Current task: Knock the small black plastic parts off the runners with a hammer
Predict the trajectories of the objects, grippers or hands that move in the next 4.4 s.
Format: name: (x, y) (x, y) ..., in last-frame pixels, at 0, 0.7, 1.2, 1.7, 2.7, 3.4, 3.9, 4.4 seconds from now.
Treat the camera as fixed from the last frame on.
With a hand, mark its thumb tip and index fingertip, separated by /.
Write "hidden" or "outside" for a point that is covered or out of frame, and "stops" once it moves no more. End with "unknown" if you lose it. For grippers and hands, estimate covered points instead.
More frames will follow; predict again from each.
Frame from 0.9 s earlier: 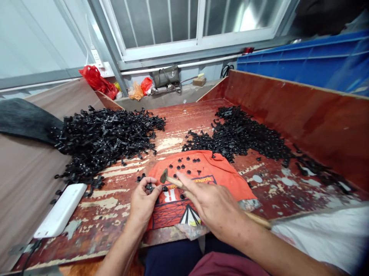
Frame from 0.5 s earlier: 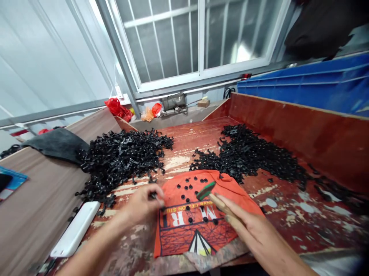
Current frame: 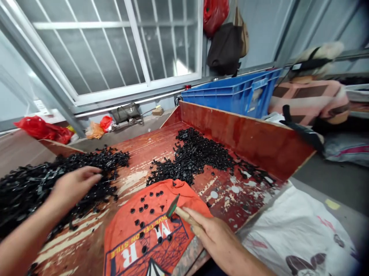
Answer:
green-headed hammer with wooden handle: (184, 215) (182, 218) (183, 217) (181, 212) outside outside outside outside
black plastic runner: hidden (174, 151) (147, 167) (138, 224) (151, 248) (144, 269) outside outside
left hand: (118, 177)/(118, 175) (174, 154)/(172, 155) (150, 171)/(145, 171) (127, 232)/(120, 234) (136, 244)/(143, 229) (125, 270)/(130, 261) (139, 270)/(145, 269) (121, 256)/outside
right hand: (193, 224)/(180, 207) (195, 231)/(184, 224) (191, 228)/(177, 213) (182, 224)/(175, 210) outside outside outside outside

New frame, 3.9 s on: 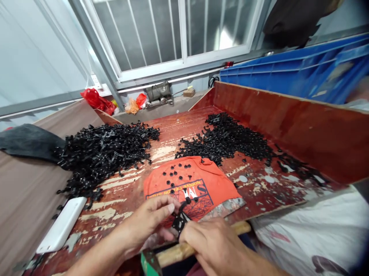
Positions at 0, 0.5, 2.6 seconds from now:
green-headed hammer with wooden handle: (178, 254) (182, 238) (203, 186)
black plastic runner: (180, 217) (157, 214) (159, 187)
left hand: (182, 204)/(182, 208) (165, 195)/(165, 209) (165, 180)/(162, 190)
right hand: (200, 247)/(191, 248) (195, 241)/(174, 225) (209, 192)/(196, 180)

